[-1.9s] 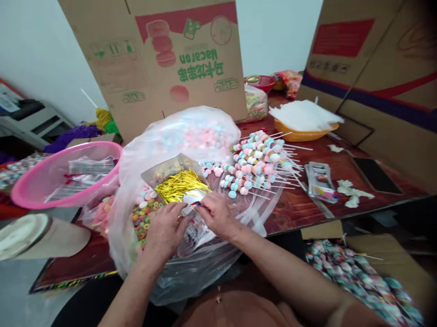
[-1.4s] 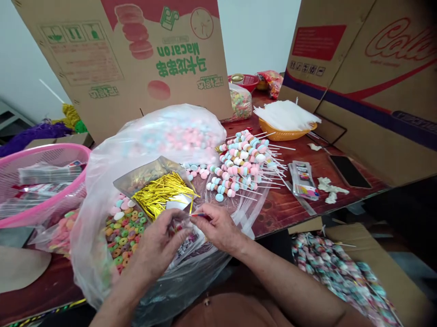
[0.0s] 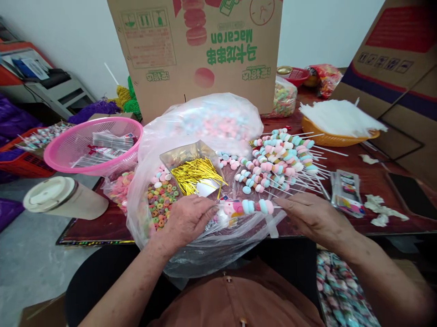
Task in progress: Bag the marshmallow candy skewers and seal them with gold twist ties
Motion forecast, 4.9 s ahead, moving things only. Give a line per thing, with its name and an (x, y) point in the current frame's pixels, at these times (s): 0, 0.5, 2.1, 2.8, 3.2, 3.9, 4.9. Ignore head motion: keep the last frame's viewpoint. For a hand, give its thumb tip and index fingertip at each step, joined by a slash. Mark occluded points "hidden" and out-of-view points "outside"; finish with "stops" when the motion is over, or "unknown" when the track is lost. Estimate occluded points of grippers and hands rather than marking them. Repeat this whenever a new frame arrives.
clear printed candy bag: (221, 213) (228, 219) (215, 218) (222, 218) (215, 215) (202, 210) (204, 204)
pastel marshmallow skewer: (249, 208) (236, 219) (229, 225) (235, 219) (237, 226) (212, 215) (210, 211)
left hand: (213, 208)/(216, 207) (240, 235)/(234, 219) (219, 226)/(209, 215) (237, 240)/(226, 226) (239, 238)/(243, 223) (184, 182)/(193, 188) (204, 182)/(207, 196)
right hand: (293, 209)/(274, 202) (262, 219)/(250, 221) unknown

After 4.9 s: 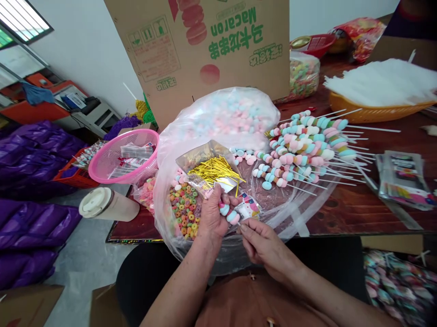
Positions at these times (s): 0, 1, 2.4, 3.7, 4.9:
clear printed candy bag: (221, 203) (218, 203) (220, 203) (213, 190) (211, 189)
pastel marshmallow skewer: (227, 211) (225, 211) (228, 210) (216, 193) (214, 191)
left hand: (218, 182)/(223, 196) (201, 179)/(215, 179) (210, 184)/(214, 188) (222, 189)/(235, 201) (219, 189)/(235, 201)

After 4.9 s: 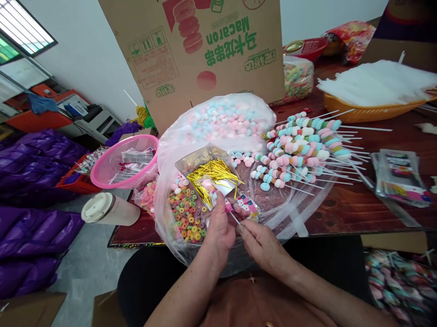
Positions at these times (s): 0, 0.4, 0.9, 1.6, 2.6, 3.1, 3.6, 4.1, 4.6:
clear printed candy bag: (210, 192) (222, 205) (230, 192) (240, 210) (216, 262) (216, 224) (209, 239) (211, 255) (211, 261)
pastel marshmallow skewer: (212, 193) (222, 205) (230, 192) (240, 210) (216, 262) (216, 224) (209, 239) (211, 255) (211, 261)
gold twist tie: hidden hidden hidden hidden hidden hidden (225, 198) (213, 221) (218, 232)
left hand: (217, 191)/(233, 203) (212, 185)/(224, 189) (250, 219)/(253, 218) (238, 213)/(243, 216) (235, 232)/(232, 250) (215, 228)/(221, 229) (212, 212)/(215, 217) (215, 226)/(223, 231) (219, 237)/(227, 235)
right hand: (239, 229)/(245, 243) (244, 224)/(244, 240) (250, 214)/(253, 227) (255, 211)/(252, 214) (239, 238)/(224, 233) (231, 206)/(232, 221) (227, 206)/(228, 213) (216, 225)/(227, 231) (219, 240)/(224, 252)

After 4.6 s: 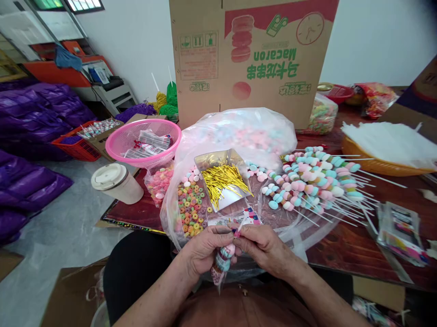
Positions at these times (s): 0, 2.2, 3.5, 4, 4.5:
clear printed candy bag: (223, 260) outside hidden hidden hidden
pastel marshmallow skewer: (223, 260) outside hidden hidden hidden
clear printed candy bag: hidden (244, 219) (259, 203) (260, 195) (273, 205)
left hand: (236, 238)/(238, 239) (241, 215)/(233, 208) (247, 203)/(253, 203) (257, 195)/(254, 200) (266, 208)/(261, 213)
right hand: (236, 241)/(237, 254) (429, 316)/(421, 315) (264, 205)/(265, 196) (265, 195)/(266, 201) (287, 198)/(290, 213)

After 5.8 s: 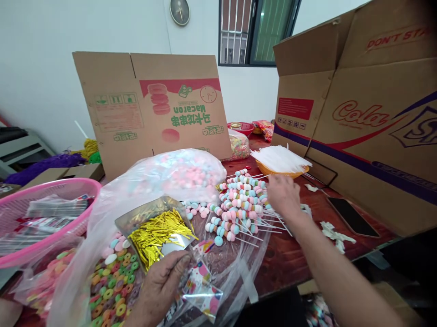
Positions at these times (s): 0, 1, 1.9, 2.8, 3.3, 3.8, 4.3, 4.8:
clear printed candy bag: (195, 257) (185, 283) (176, 269) (146, 285) (139, 278) (150, 282) (153, 286) (173, 251)
pastel marshmallow skewer: hidden (218, 267) (188, 271) (151, 289) (143, 286) (154, 287) (154, 289) (173, 251)
left hand: (189, 260)/(194, 264) (173, 282)/(185, 276) (141, 263)/(134, 255) (130, 254)/(137, 261) (109, 262)/(143, 261) (138, 254)/(150, 259) (129, 260)/(151, 265) (167, 280)/(157, 274)
right hand: (265, 191)/(263, 194) (268, 262)/(253, 264) (219, 287)/(219, 301) (190, 322)/outside outside (191, 316)/outside outside (198, 299)/(196, 313)

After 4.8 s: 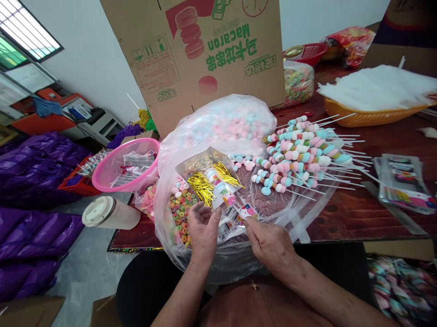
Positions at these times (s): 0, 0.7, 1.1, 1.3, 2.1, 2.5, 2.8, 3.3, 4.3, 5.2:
clear printed candy bag: (223, 191) (221, 203) (223, 202) (231, 215) (232, 217) (225, 219) (224, 246) (220, 267) (184, 249) (206, 222)
pastel marshmallow skewer: (223, 191) (218, 200) (222, 201) (231, 215) (230, 220) (225, 219) (224, 246) (220, 267) (184, 249) (206, 222)
left hand: (221, 210)/(212, 205) (226, 217)/(226, 214) (226, 220)/(224, 209) (230, 219)/(233, 207) (230, 220)/(238, 211) (226, 210)/(231, 216) (233, 219)/(238, 235) (242, 241)/(242, 257) (186, 224)/(188, 224) (214, 202)/(215, 201)
right hand: (249, 226)/(247, 235) (247, 231)/(238, 227) (245, 220)/(244, 223) (246, 216)/(250, 223) (248, 207)/(258, 216) (234, 207)/(234, 209) (228, 212)/(231, 226) (242, 241)/(228, 234) (212, 193)/(210, 195) (223, 196)/(223, 202)

